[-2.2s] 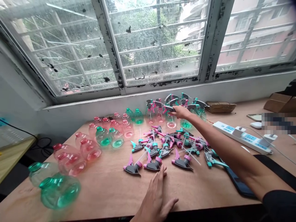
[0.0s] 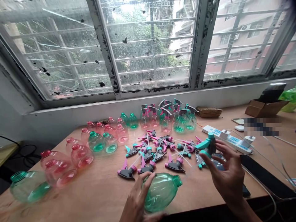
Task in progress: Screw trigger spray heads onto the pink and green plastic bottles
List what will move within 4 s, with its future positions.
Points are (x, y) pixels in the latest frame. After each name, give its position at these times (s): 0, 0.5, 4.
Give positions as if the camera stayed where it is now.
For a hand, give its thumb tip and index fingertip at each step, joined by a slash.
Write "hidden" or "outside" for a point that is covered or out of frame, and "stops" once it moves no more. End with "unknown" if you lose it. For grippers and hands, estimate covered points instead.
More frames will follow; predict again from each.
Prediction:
teal and black trigger spray head: (208, 146) (194, 156) (188, 181)
left hand: (166, 213)/(156, 175) (169, 212)/(157, 172) (155, 184)/(151, 168)
right hand: (201, 154)/(215, 143) (189, 164)/(203, 151) (178, 190)/(175, 181)

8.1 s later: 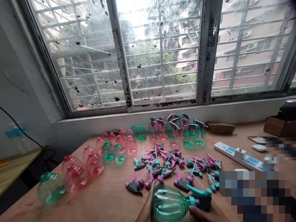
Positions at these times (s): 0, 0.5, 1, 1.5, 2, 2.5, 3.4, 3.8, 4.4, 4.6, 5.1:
green plastic bottle: (170, 204) (171, 203) (171, 202) (175, 200) (175, 196) (174, 200) stops
teal and black trigger spray head: (202, 198) (202, 196) (202, 195) (203, 191) (203, 190) (203, 190) (203, 193) (203, 191) stops
left hand: outside/(160, 178) outside/(160, 178) (167, 217)/(161, 179) outside/(159, 178) (167, 218)/(160, 180) (167, 220)/(157, 179) outside/(157, 180) (165, 219)/(157, 178) outside/(156, 178) (166, 219)/(159, 180) (166, 216)/(157, 179)
right hand: (190, 205)/(187, 198) (191, 204)/(187, 199) (191, 202)/(187, 198) (195, 197)/(191, 194) (194, 194)/(193, 193) (193, 193)/(193, 193) (193, 196)/(191, 193) stops

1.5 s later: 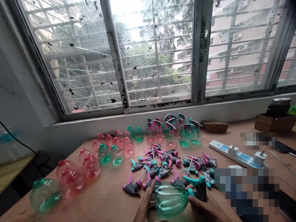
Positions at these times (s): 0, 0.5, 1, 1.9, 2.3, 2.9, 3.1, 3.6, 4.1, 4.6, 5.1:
left hand: outside/(156, 179) (164, 218)/(157, 180) (164, 220)/(154, 180) outside/(154, 181) (162, 219)/(154, 178) outside/(153, 179) (163, 219)/(156, 181) (163, 216)/(154, 179) outside/(153, 179) stops

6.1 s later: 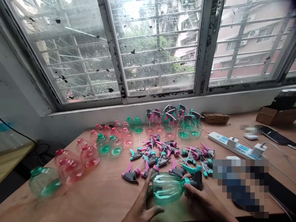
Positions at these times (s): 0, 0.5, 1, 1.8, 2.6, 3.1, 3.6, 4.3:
left hand: (164, 212)/(150, 168) (164, 209)/(153, 169) (160, 209)/(152, 171) (164, 211)/(152, 170) (163, 206)/(153, 169) (158, 207)/(150, 168) (160, 208)/(152, 169) (159, 210)/(153, 170)

